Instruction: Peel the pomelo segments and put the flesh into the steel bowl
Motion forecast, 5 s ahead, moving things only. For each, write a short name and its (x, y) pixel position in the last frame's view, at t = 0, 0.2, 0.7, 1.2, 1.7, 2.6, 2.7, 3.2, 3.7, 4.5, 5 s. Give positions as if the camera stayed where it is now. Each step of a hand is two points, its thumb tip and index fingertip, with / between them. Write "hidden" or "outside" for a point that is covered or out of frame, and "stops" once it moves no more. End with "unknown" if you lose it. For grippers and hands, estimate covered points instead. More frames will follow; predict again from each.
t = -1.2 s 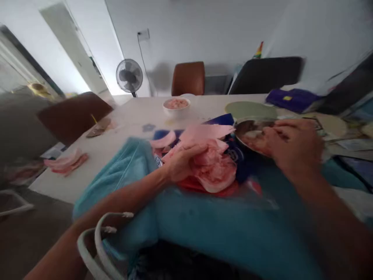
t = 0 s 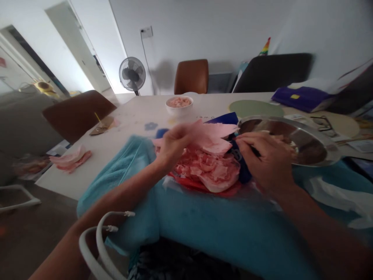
pink pomelo segment with membrane: hidden hidden hidden (187, 151) (195, 148) (204, 150) (206, 151) (211, 151) (206, 147) (204, 148) (201, 146)
left hand: (197, 132)/(195, 130) (216, 161)/(222, 159) (189, 137)/(191, 135) (195, 148)/(188, 146) (196, 134)/(193, 134) (212, 148)/(205, 147) (214, 151)/(204, 145) (216, 161)/(214, 148) (210, 154)/(203, 139) (208, 155)/(200, 145) (202, 145)/(193, 147)
right hand: (240, 140)/(235, 143) (240, 140)/(234, 143) (235, 145)/(228, 145) (211, 170)/(205, 167) (217, 161)/(208, 155) (207, 162)/(211, 141) (207, 162)/(210, 141) (211, 163)/(213, 142) (213, 156)/(212, 151) (216, 161)/(213, 164) (215, 160)/(210, 163)

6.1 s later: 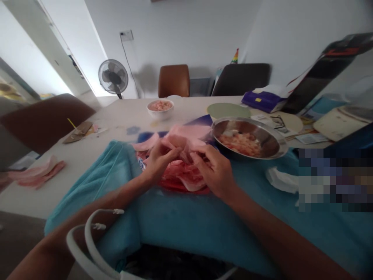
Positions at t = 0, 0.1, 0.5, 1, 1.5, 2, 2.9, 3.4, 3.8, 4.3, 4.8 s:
pink pomelo segment with membrane: (178, 146) (179, 147) (179, 148) (180, 150) (180, 148) (181, 149) (182, 157) (183, 161) stops
left hand: (182, 147)/(176, 150) (182, 148)/(176, 150) (179, 152)/(179, 146) (183, 158)/(180, 140) (184, 152)/(182, 151) (185, 152)/(183, 155) (181, 145)/(185, 158) (186, 149)/(186, 159) (186, 151)/(187, 159) stops
right hand: (194, 154)/(189, 154) (193, 156)/(188, 152) (186, 161)/(188, 143) (185, 160)/(189, 141) (188, 158)/(188, 144) (190, 167)/(183, 157) (189, 162)/(182, 151) (192, 167)/(179, 154) (191, 168)/(179, 155) (192, 166)/(181, 152) (189, 163)/(184, 156)

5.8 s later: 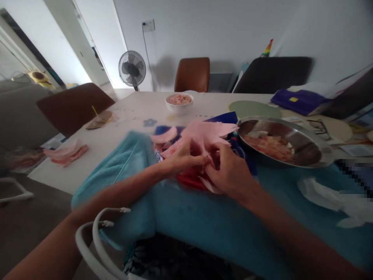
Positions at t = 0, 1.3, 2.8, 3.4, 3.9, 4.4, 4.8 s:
pink pomelo segment with membrane: (201, 153) (201, 157) (198, 160) (184, 166) (166, 145) (175, 150) (180, 151)
torn pomelo segment piece: hidden hidden hidden (231, 178) (253, 168) (228, 153) (212, 158)
left hand: (209, 160)/(203, 149) (210, 153)/(210, 155) (201, 161)/(207, 154) (188, 160)/(192, 156) (170, 147)/(179, 148) (179, 150)/(188, 140) (184, 151)/(191, 140)
right hand: (206, 160)/(208, 151) (207, 163)/(205, 148) (210, 155)/(202, 149) (215, 170)/(214, 177) (239, 163)/(224, 163) (220, 148)/(214, 147) (208, 159)/(202, 149)

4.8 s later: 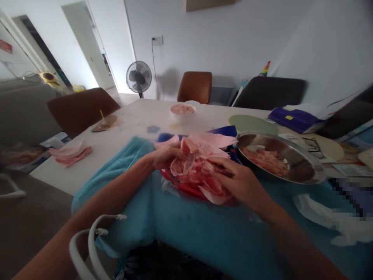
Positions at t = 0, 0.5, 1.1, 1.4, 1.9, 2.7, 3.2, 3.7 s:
pink pomelo segment with membrane: (182, 159) (184, 158) (192, 161) (192, 164) (186, 164) (183, 164) (186, 166) (182, 165)
left hand: (186, 160)/(193, 150) (190, 155)/(194, 148) (202, 164)/(207, 148) (201, 167)/(208, 152) (202, 150)/(200, 149) (190, 146)/(199, 152) (199, 150)/(197, 149) (195, 147)/(203, 155)
right hand: (209, 169)/(202, 159) (207, 174)/(199, 171) (208, 161)/(209, 156) (205, 157)/(204, 155) (201, 151)/(198, 154) (196, 148)/(201, 150) (200, 154)/(200, 155) (200, 153)/(204, 151)

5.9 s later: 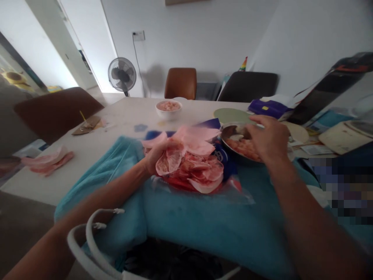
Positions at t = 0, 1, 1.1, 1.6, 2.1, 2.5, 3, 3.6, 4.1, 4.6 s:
pink pomelo segment with membrane: (170, 159) (176, 166) (175, 165) (171, 164) (173, 165) (171, 165) (173, 165) (168, 164) (167, 163) (170, 165)
small chunk of pomelo flesh: hidden hidden hidden hidden hidden hidden hidden (191, 156) (196, 151) (246, 134)
right hand: (250, 125)/(245, 121) (186, 150)/(186, 151) (186, 150)/(187, 153) (184, 151)/(189, 151) (186, 152)/(190, 152) (184, 152)/(190, 152) (185, 154)/(190, 154) (184, 149)/(191, 152) (191, 143)/(199, 145) (249, 129)/(248, 126)

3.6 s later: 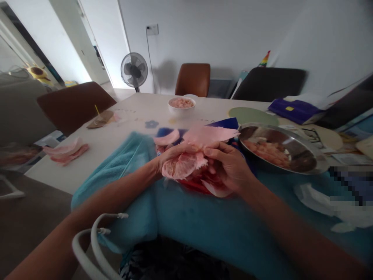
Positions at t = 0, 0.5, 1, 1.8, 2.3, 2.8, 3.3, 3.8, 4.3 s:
pink pomelo segment with membrane: (182, 163) (181, 163) (183, 165) (184, 166) (188, 169) (187, 167) (189, 166) (189, 166) (190, 170)
small chunk of pomelo flesh: (208, 158) (214, 152) (269, 136) hidden hidden hidden hidden hidden hidden
left hand: (197, 148)/(205, 162) (195, 146)/(202, 153) (193, 150)/(198, 153) (198, 153)/(199, 156) (203, 156)/(201, 156) (199, 159)/(199, 157) (198, 156)/(200, 150) (198, 157)/(201, 151) (201, 160)/(202, 157)
right hand: (201, 150)/(208, 153) (209, 143)/(218, 146) (273, 132)/(273, 128) (281, 123)/(276, 125) (201, 159)/(201, 159) (202, 153)/(207, 157) (209, 150)/(212, 152) (205, 154)/(206, 153) (206, 162)/(206, 163)

